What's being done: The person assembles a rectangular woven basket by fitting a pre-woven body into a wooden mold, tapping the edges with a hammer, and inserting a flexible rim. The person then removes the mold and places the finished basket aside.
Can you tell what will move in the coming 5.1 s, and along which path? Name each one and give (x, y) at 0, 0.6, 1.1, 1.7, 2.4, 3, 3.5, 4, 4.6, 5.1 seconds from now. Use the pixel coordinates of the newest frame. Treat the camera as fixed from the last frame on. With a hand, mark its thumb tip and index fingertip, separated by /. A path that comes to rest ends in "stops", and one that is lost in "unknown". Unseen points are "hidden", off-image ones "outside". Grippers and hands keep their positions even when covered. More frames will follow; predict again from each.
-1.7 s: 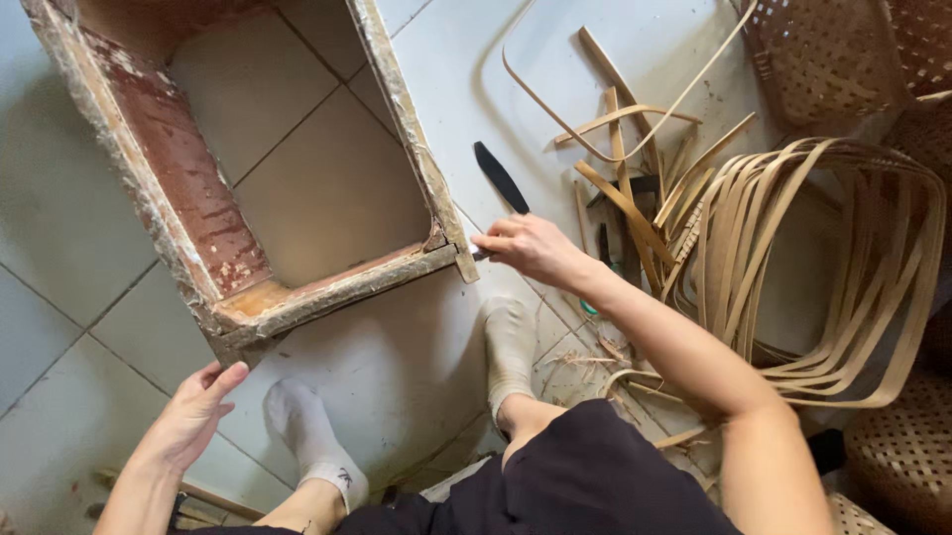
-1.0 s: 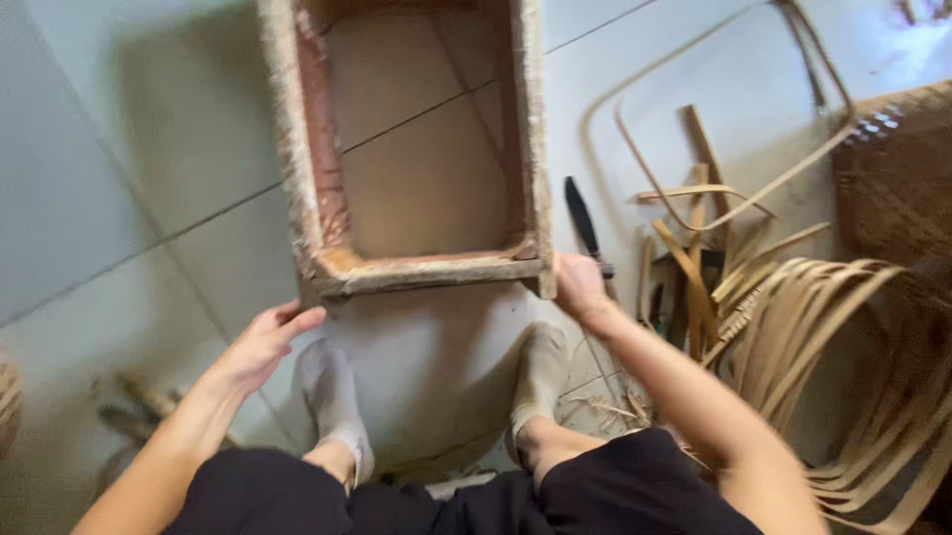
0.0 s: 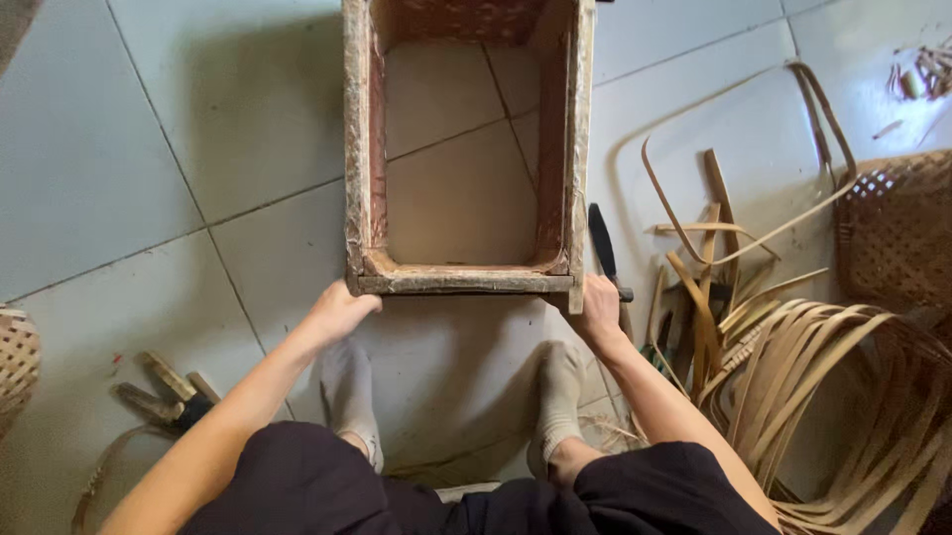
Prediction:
rectangular wooden mold: (467, 134) (456, 196) (458, 205) (463, 202) (474, 205) (470, 211) (469, 207) (415, 176) (445, 204) (445, 204)
metal T-handle socket wrench: (616, 294) (588, 336) (653, 123) (610, 59) (619, 61) (617, 66) (608, 61) (677, 152) hidden hidden
left hand: (377, 311)/(362, 314) (387, 379)/(382, 371) (344, 29)/(342, 48) (366, 37)/(359, 52) (370, 41)/(330, 35) (380, 37)/outside (433, 76)/(397, 55) (336, 82)/(298, 90) (252, 377)/(203, 359) outside
right hand: (563, 300)/(571, 299) (563, 348)/(560, 342) (620, 136)/(624, 132) (566, 66)/(554, 56) (551, 69)/(555, 67) (544, 78)/(545, 77) (543, 70)/(548, 76) (655, 156)/(675, 151) (593, 361)/(593, 332) (514, 314)/(507, 287)

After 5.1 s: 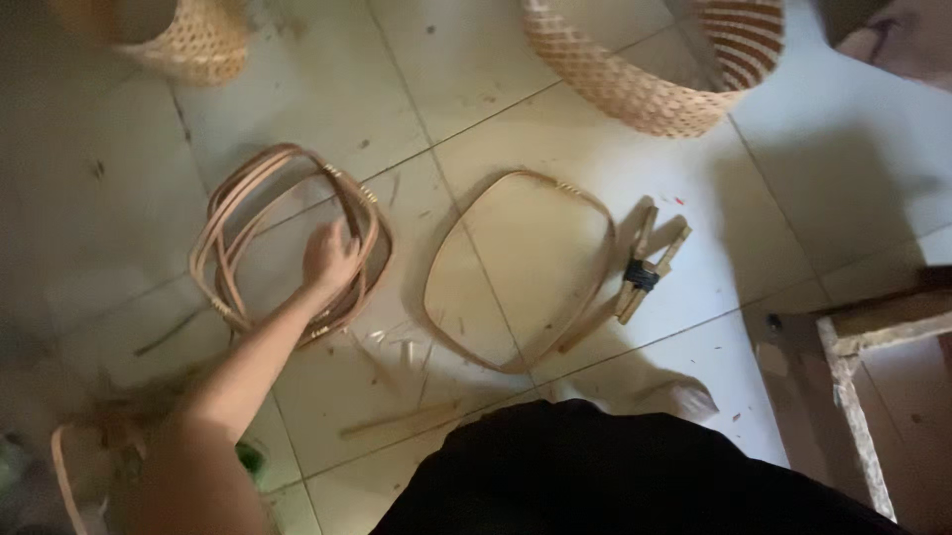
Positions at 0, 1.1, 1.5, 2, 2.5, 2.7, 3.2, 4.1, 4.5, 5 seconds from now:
bound bamboo rim hoop: (290, 238) (720, 214) (701, 181) outside outside outside outside outside outside outside
bound bamboo rim hoop: (295, 250) (684, 204) (649, 191) (550, 159) stops
left hand: (362, 239)/(351, 217) (604, 332)/(622, 326) (596, 313)/(612, 308) (756, 346)/(788, 347) (797, 330)/(817, 306) (775, 331)/(820, 288) (771, 336)/(799, 302) (782, 355)/(787, 314) (781, 358)/(788, 312) (763, 358)/(780, 318)
right hand: (766, 447)/(788, 433) (892, 464)/(844, 416) (893, 428)/(878, 384) outside outside outside outside outside/(951, 526) outside/(949, 522) outside

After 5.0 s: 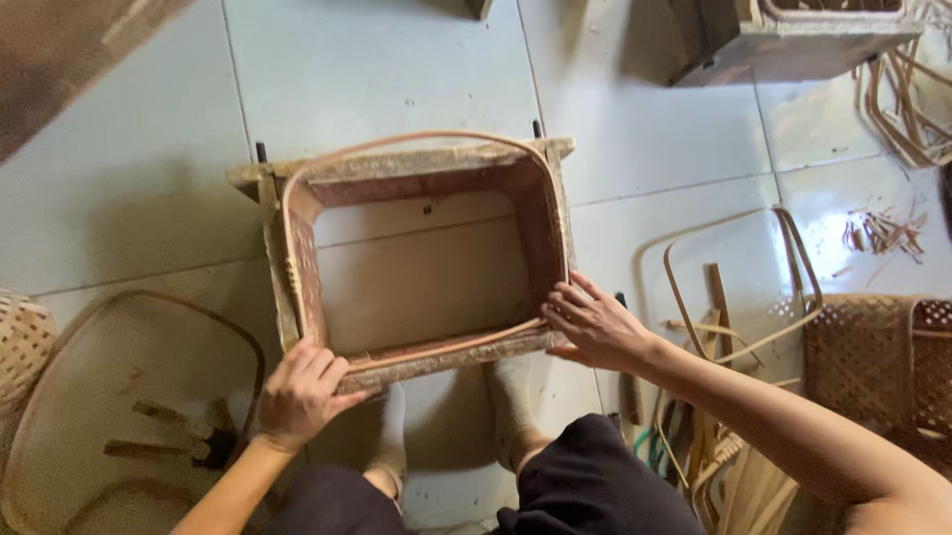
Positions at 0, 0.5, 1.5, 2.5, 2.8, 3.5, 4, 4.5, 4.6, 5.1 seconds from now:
bound bamboo rim hoop: (425, 247) (446, 239) (432, 262) (443, 234) (442, 253) (449, 257) (450, 249) (449, 248) (454, 252) (439, 258)
left hand: (369, 396)/(339, 369) (375, 389)/(351, 359) (381, 397)/(340, 374) (389, 380)/(356, 356) (395, 388)/(366, 362) (311, 220)/(293, 216) (315, 216)/(282, 219) (316, 245)/(291, 243) (322, 258)/(298, 253) (410, 182)/(405, 176)
right hand: (546, 348)/(545, 305) (551, 194)/(554, 170) (549, 350)/(548, 326) (577, 333)/(569, 308) (457, 141)/(432, 135) (444, 171)/(423, 156) (440, 197)/(432, 185) (439, 187)/(429, 178) (440, 183)/(432, 175) (449, 191)/(427, 167)

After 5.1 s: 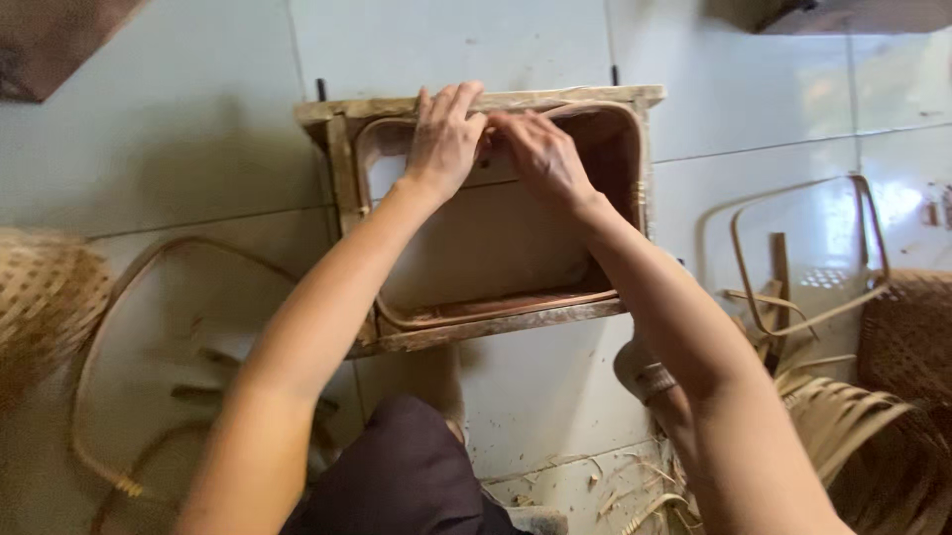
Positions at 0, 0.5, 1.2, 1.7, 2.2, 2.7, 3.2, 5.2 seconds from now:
bound bamboo rim hoop: (503, 215) (496, 203) (492, 206) (488, 205) (498, 191) (494, 208) (467, 197) (486, 212)
left hand: (476, 130)/(472, 123) (502, 145)/(479, 134) (503, 129)/(483, 114) (497, 125)/(477, 84) (525, 121)/(493, 72) (532, 117)/(498, 84) (522, 280)/(516, 273) (323, 131)/(299, 88)
right hand: (518, 141)/(498, 114) (639, 185)/(652, 126) (639, 191)/(646, 141) (623, 302)/(609, 271) (482, 300)/(491, 287) (475, 295)/(483, 286) (620, 276)/(610, 264) (617, 196)/(616, 180)

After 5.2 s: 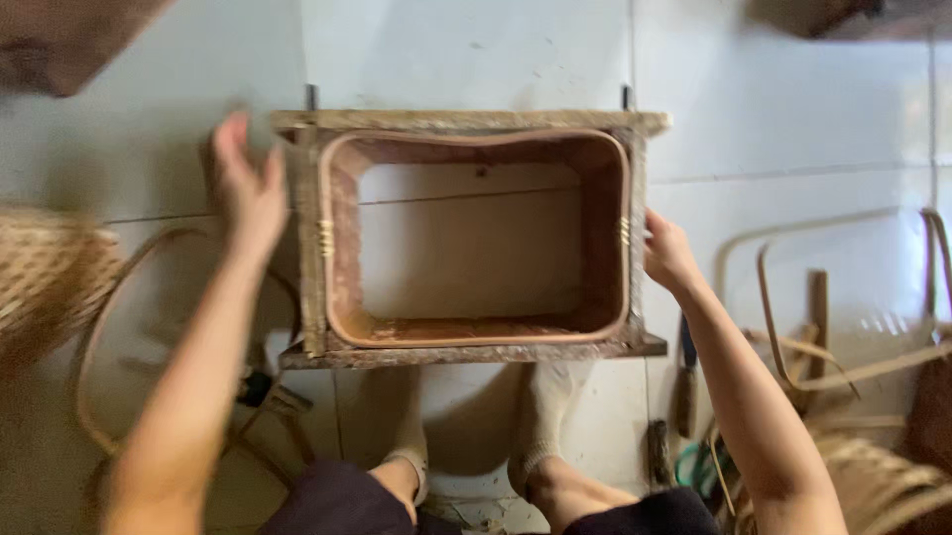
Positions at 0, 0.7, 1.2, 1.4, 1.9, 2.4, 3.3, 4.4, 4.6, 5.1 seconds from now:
rectangular wooden mold: (476, 238) (519, 157) (492, 236) (471, 247) stops
bound bamboo rim hoop: (186, 345) (186, 345) (186, 345) (186, 345) (176, 375) (334, 235) (512, 203) (490, 201) (495, 203) (485, 211)
left hand: (287, 163)/(259, 118) (294, 181)/(292, 168) (318, 240)/(315, 214) (265, 320)/(252, 297) (235, 439)/(228, 426) (298, 468)/(283, 457) (377, 381)/(351, 338) (380, 372)/(349, 344) stops
right hand: (621, 227)/(621, 207) (750, 233)/(754, 210) (690, 266)/(688, 244) (695, 270)/(702, 250) (693, 276)/(703, 267) (428, 440)/(392, 408) (492, 379)/(481, 356) (591, 293)/(650, 246) (609, 307)/(674, 266) (614, 328)/(643, 263)

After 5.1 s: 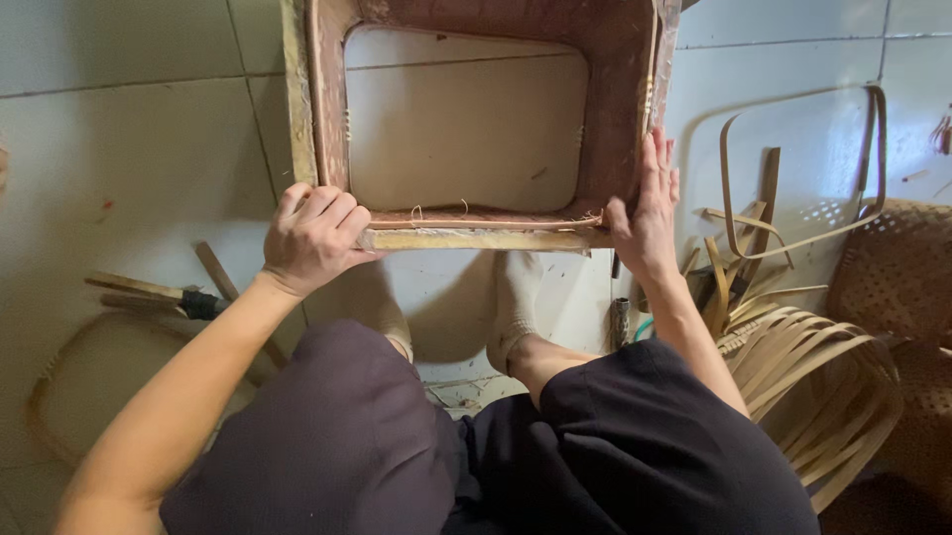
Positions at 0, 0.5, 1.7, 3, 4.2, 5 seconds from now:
bound bamboo rim hoop: (483, 92) (483, 98) (486, 104) (491, 77) (503, 69) (477, 96)
left hand: (391, 248)/(358, 219) (391, 254)/(355, 223) (398, 264)/(359, 229) (343, 40)/(321, 33) outside outside
right hand: (616, 206)/(652, 134) (600, 220)/(625, 157) (606, 250)/(610, 227) outside outside (640, 106)/(683, 30)

